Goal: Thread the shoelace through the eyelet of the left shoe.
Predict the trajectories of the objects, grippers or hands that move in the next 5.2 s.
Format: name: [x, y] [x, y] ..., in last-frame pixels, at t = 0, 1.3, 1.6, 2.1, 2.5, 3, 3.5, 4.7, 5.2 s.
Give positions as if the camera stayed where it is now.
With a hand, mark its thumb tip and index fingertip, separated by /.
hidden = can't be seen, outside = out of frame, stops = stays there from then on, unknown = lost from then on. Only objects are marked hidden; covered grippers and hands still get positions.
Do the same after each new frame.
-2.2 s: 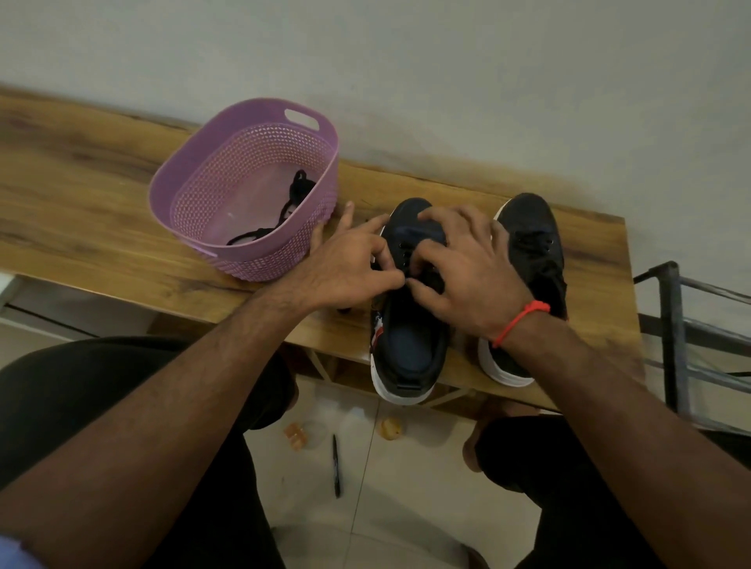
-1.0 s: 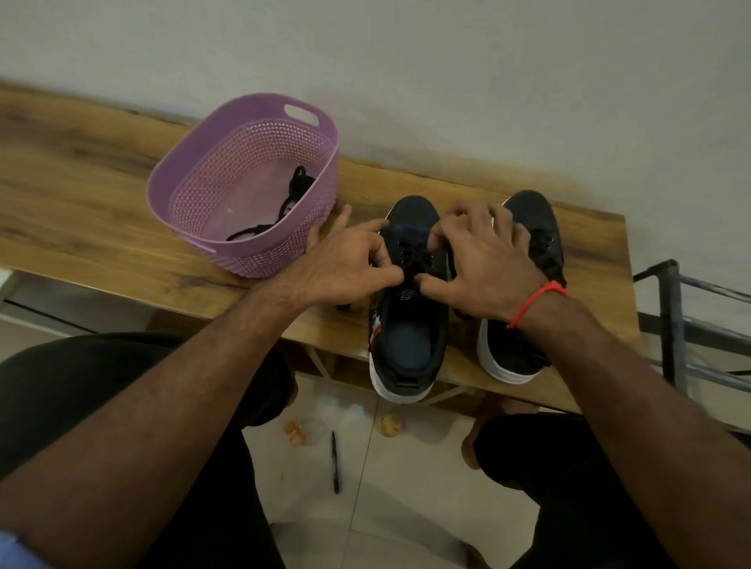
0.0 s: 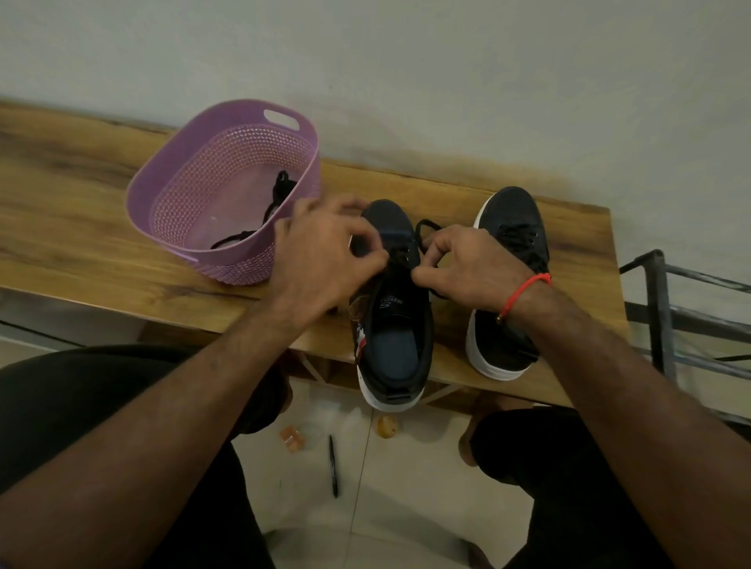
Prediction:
black shoelace: [400, 257] [414, 263] [400, 258] [407, 260] [387, 257] [390, 256] [406, 260] [391, 260] [409, 255]
left hand: [384, 255]/[379, 250] [409, 287]/[401, 273] [381, 245]/[373, 245] [395, 273]/[395, 262] [359, 223]/[360, 186] [365, 220]/[361, 223] [399, 274]/[390, 266] [386, 270]/[375, 279] [386, 276]/[375, 283]
right hand: [407, 273]/[419, 278] [412, 282]/[423, 280] [413, 276]/[423, 278] [411, 276]/[419, 277] [411, 274]/[421, 275] [412, 273]/[423, 275] [408, 274]/[421, 274] [395, 279]/[397, 263] [415, 264]/[418, 248]

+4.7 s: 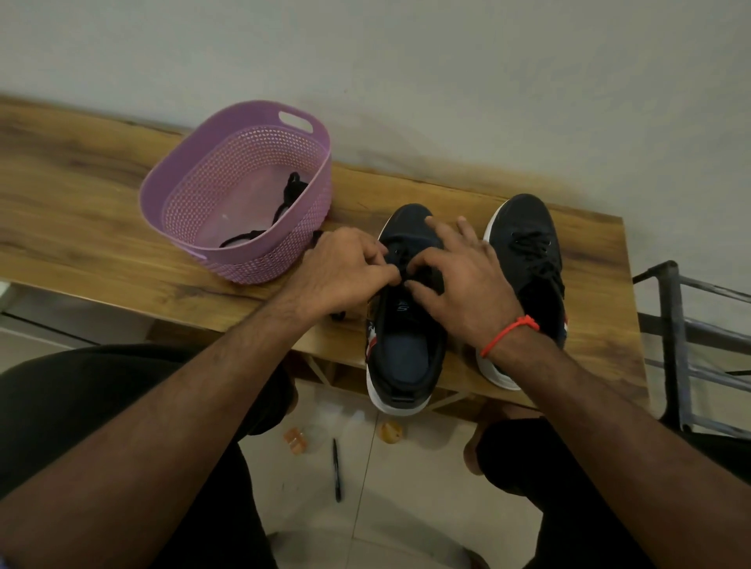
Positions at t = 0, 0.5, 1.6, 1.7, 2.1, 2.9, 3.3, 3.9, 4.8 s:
black shoelace: [402, 265] [421, 261] [424, 264] [431, 259] [406, 266] [404, 266] [415, 262] [408, 262] [454, 268]
left hand: [397, 275]/[387, 284] [398, 281]/[386, 288] [395, 278]/[382, 285] [395, 277]/[382, 285] [394, 278]/[383, 286] [391, 275]/[378, 290] [391, 273]/[378, 290] stops
right hand: [407, 284]/[408, 269] [427, 270]/[430, 254] [444, 240]/[457, 248] [474, 225]/[484, 229] [402, 285]/[415, 269] [401, 286]/[413, 269] [443, 248]/[453, 247] [423, 261]/[435, 264] [484, 192]/[482, 201]

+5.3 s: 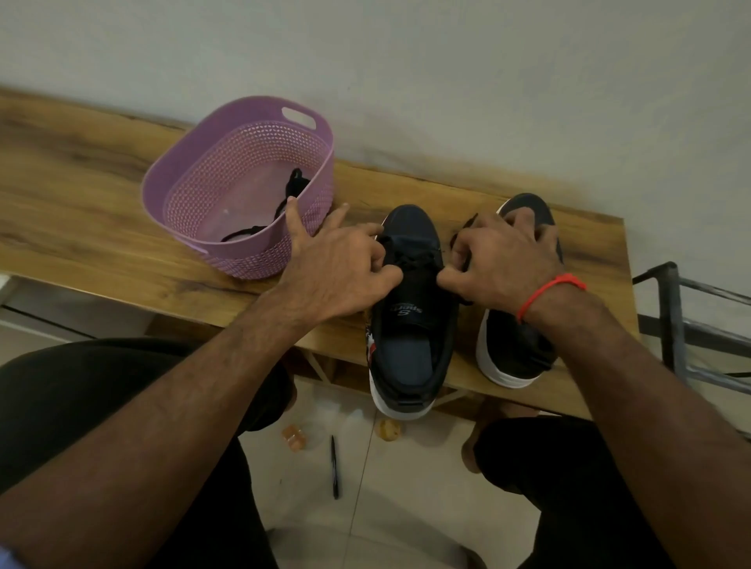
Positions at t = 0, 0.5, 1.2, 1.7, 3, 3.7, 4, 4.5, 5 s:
black shoelace: [418, 258] [429, 263] [421, 262] [387, 255] [376, 258] [387, 253] [419, 265] [370, 259] [415, 264]
left hand: [393, 268]/[367, 287] [422, 286]/[414, 269] [418, 276]/[416, 257] [370, 217]/[362, 206] [355, 208]/[342, 206] [372, 224]/[364, 217] [413, 286]/[417, 260] [348, 212]/[340, 213] [414, 279]/[405, 271]
right hand: [440, 271]/[460, 272] [433, 268]/[450, 285] [430, 268]/[442, 282] [428, 268]/[439, 281] [429, 272]/[441, 283] [427, 272]/[440, 279] [423, 271]/[436, 276] stops

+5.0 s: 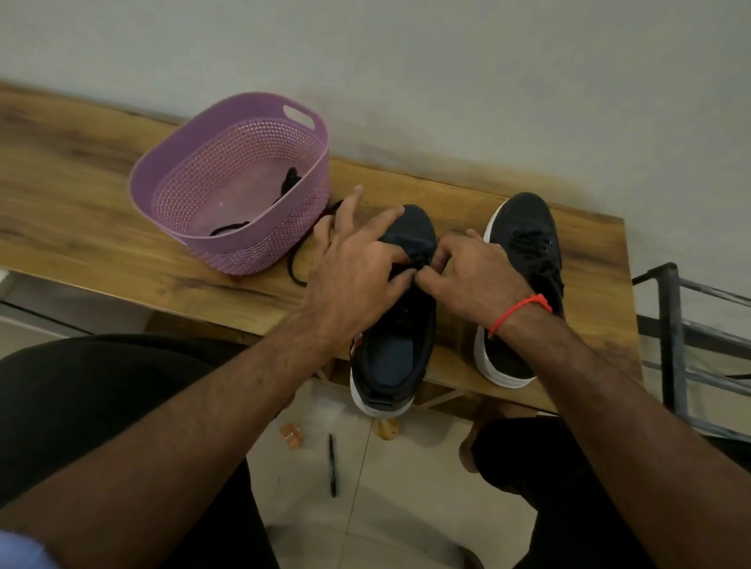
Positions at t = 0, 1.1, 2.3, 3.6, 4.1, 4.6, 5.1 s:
black shoelace: [413, 263] [408, 259] [403, 256] [453, 238] [436, 251] [404, 256] [414, 259]
left hand: [411, 278]/[403, 270] [418, 277]/[395, 271] [393, 265]/[386, 271] [389, 268]/[380, 274] [387, 268]/[379, 275] stops
right hand: [417, 269]/[431, 275] [416, 273]/[410, 265] [400, 283]/[414, 266] [449, 228]/[477, 215] [448, 232]/[461, 241] [408, 271]/[419, 267] [410, 273]/[423, 217]

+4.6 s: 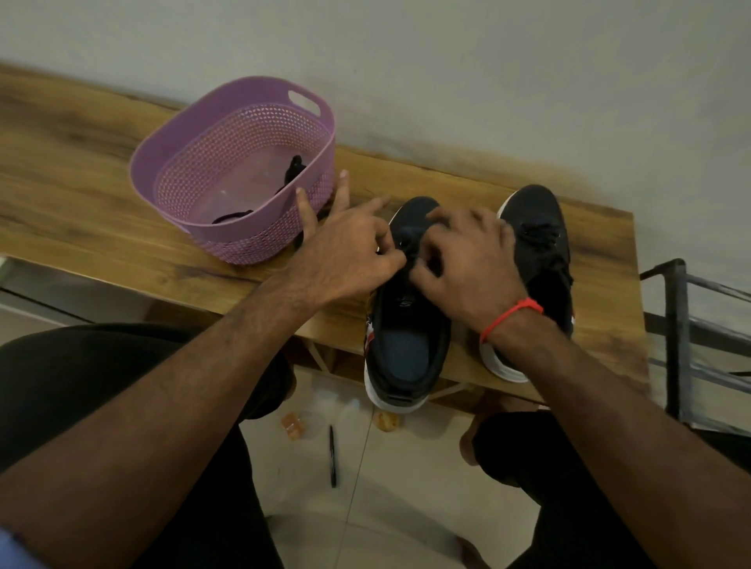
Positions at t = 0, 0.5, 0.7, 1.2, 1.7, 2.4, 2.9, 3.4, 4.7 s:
black shoelace: [412, 248] [422, 251] [441, 246] [439, 248] [426, 258] [417, 257] [387, 243] [416, 258] [413, 257]
left hand: [396, 261]/[387, 269] [394, 262]/[382, 269] [394, 260]/[370, 273] [419, 276]/[427, 251] [417, 274]/[414, 266] [417, 273]/[408, 248] [358, 209]/[348, 198] [412, 274]/[409, 259] [415, 268]/[408, 249]
right hand: [416, 263]/[426, 259] [418, 265]/[432, 208] [436, 264]/[453, 245] [430, 266]/[446, 275] [428, 267]/[437, 275] [427, 269]/[436, 274] [425, 266]/[437, 272] [426, 268]/[436, 273] [431, 266]/[441, 270]

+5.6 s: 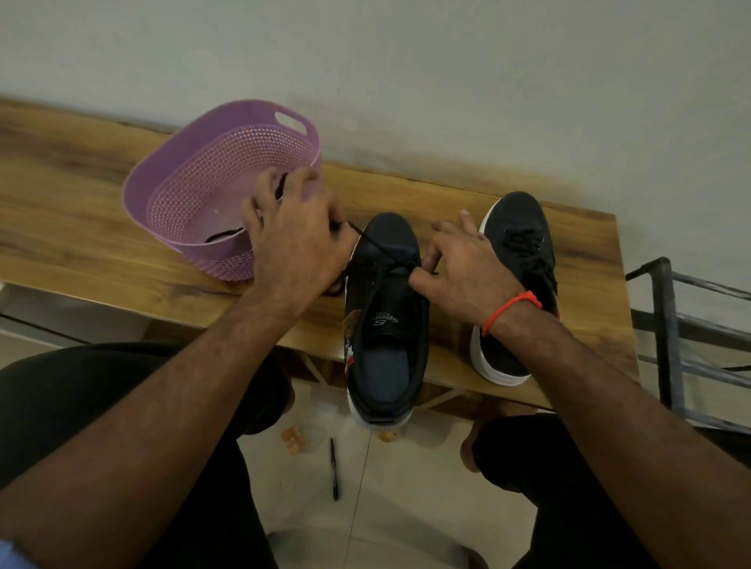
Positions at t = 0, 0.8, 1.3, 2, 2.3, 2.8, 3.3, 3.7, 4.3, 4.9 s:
black shoelace: [378, 251] [400, 268] [397, 269] [395, 266] [397, 268] [397, 270] [397, 274] [437, 238] [443, 247] [444, 246]
left hand: [350, 227]/[339, 217] [396, 283]/[384, 213] [383, 265]/[379, 261] [387, 268]/[379, 257] [388, 275]/[380, 269] stops
right hand: [415, 275]/[427, 279] [415, 276]/[422, 257] [414, 280]/[385, 258] [392, 276]/[400, 264] [393, 279]/[400, 260] [393, 279]/[397, 270] [392, 284]/[393, 278] [437, 239]/[445, 231] [476, 221]/[486, 223] [476, 214]/[489, 220]

